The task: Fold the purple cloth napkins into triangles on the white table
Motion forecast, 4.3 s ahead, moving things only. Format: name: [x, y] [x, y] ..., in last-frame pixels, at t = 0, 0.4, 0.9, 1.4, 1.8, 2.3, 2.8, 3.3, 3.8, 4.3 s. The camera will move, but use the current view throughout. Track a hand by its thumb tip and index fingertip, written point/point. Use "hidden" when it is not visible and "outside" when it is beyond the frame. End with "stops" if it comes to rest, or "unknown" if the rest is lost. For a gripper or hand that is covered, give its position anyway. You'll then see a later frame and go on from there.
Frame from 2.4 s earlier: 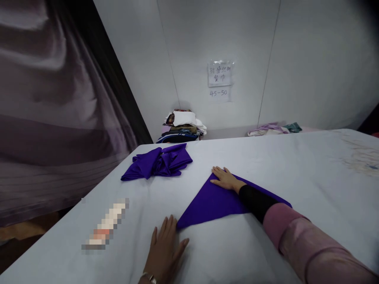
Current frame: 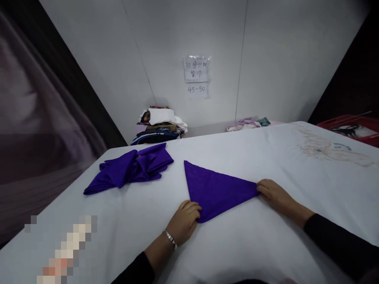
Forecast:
left hand: [194, 221]/[202, 222] [193, 223]/[203, 219] [216, 222]/[216, 203] [209, 214]/[210, 212] [207, 213]/[209, 215] [196, 221]/[202, 219] [200, 224]/[202, 227] [202, 221]/[202, 223] [199, 221]/[201, 225] [199, 223]/[202, 227]
right hand: [261, 191]/[257, 196] [259, 194]/[251, 195] [240, 221]/[231, 199] [271, 187]/[264, 182] [265, 188]/[260, 186] [266, 191]/[258, 187] [266, 193]/[259, 189] [225, 211]/[220, 198] [234, 221]/[228, 198] [262, 206]/[255, 189]

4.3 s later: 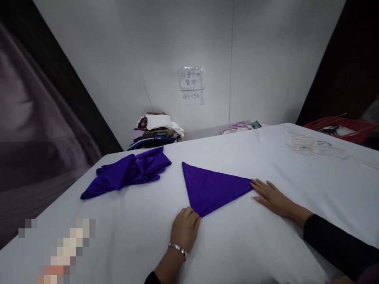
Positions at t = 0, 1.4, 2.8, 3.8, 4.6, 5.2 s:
left hand: [197, 217]/[200, 222] [211, 209]/[206, 194] unknown
right hand: [256, 199]/[249, 184] [177, 177]/[177, 169] [183, 185]/[179, 173] [224, 206]/[219, 188] [255, 183]/[250, 181] [254, 185]/[248, 180]

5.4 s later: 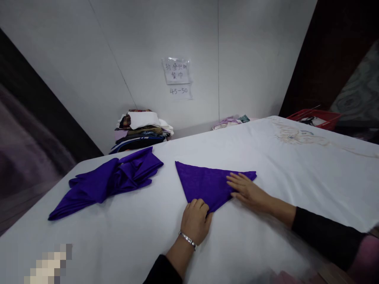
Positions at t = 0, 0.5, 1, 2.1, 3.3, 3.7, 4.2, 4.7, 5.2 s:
left hand: [209, 212]/[209, 213] [210, 213]/[209, 215] [205, 206]/[204, 195] [208, 207]/[201, 194] [208, 207]/[201, 194] [208, 207]/[200, 194] [205, 206]/[199, 192] [203, 205]/[199, 192] [208, 209]/[207, 208]
right hand: [233, 194]/[225, 183] [252, 191]/[245, 176] [226, 207]/[216, 189] [216, 180]/[212, 168] [177, 168]/[179, 161] [202, 205]/[194, 190] [257, 179]/[254, 166] [249, 193]/[243, 178] [256, 178]/[251, 175]

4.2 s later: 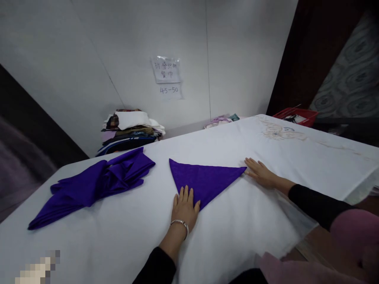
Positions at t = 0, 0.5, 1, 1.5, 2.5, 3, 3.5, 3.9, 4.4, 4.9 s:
purple cloth napkin: [200, 181] [200, 181] [202, 178] [202, 177] [202, 178] [201, 181] [203, 182] [204, 184] [209, 186] [205, 187]
left hand: [197, 201]/[191, 189] [195, 200]/[192, 189] [200, 204]/[199, 203] [198, 207]/[199, 209] [195, 213]/[199, 213] [194, 214]/[199, 213] [191, 221]/[200, 209] [188, 222]/[197, 213] [186, 221]/[195, 215] [199, 211]/[203, 205]
right hand: [245, 173]/[242, 161] [237, 186]/[232, 173] [244, 172]/[239, 170] [242, 171]/[237, 171] [199, 209]/[189, 192] [222, 175]/[217, 166] [244, 177]/[235, 175] [240, 172]/[234, 173] [252, 179]/[244, 179] [211, 198]/[199, 186]

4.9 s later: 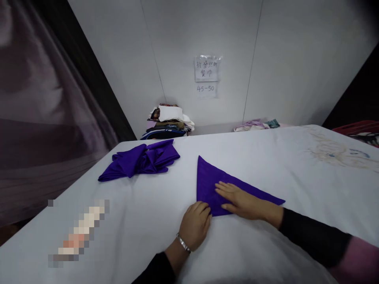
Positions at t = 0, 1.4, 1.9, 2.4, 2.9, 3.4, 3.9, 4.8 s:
purple cloth napkin: [224, 191] [224, 191] [224, 191] [224, 191] [216, 192] stops
left hand: [209, 214]/[213, 209] [203, 210]/[208, 202] [203, 195]/[200, 183] [197, 161]/[197, 155] [197, 158]/[196, 153] [197, 158]/[196, 153] [197, 158]/[196, 152] [197, 158]/[199, 153]
right hand: [223, 206]/[214, 190] [194, 176]/[196, 166] [195, 170]/[199, 160] [206, 157]/[204, 147] [203, 157]/[198, 148] stops

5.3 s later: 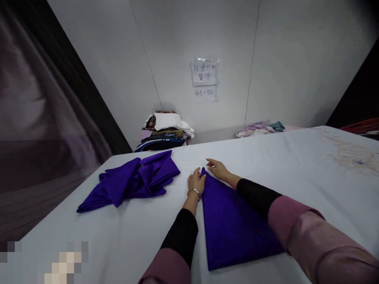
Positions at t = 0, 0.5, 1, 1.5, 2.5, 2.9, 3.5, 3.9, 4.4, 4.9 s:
purple cloth napkin: [233, 226] [239, 221] [239, 221] [242, 220] [242, 226] [242, 224] [238, 244] [225, 231] [218, 221] [219, 221]
left hand: [205, 175]/[200, 168] [202, 179]/[200, 172] [219, 242]/[218, 221] [218, 258]/[221, 251] [209, 262]/[219, 252] [207, 263]/[216, 254] outside/[214, 272] outside outside outside
right hand: [208, 168]/[204, 159] [265, 266]/[248, 235] [325, 248]/[309, 222] [317, 233]/[303, 226] [314, 258]/[294, 248] [279, 257]/[257, 244] [321, 240]/[295, 232] [235, 178]/[222, 175] [204, 181]/[198, 176] [208, 181]/[203, 176]

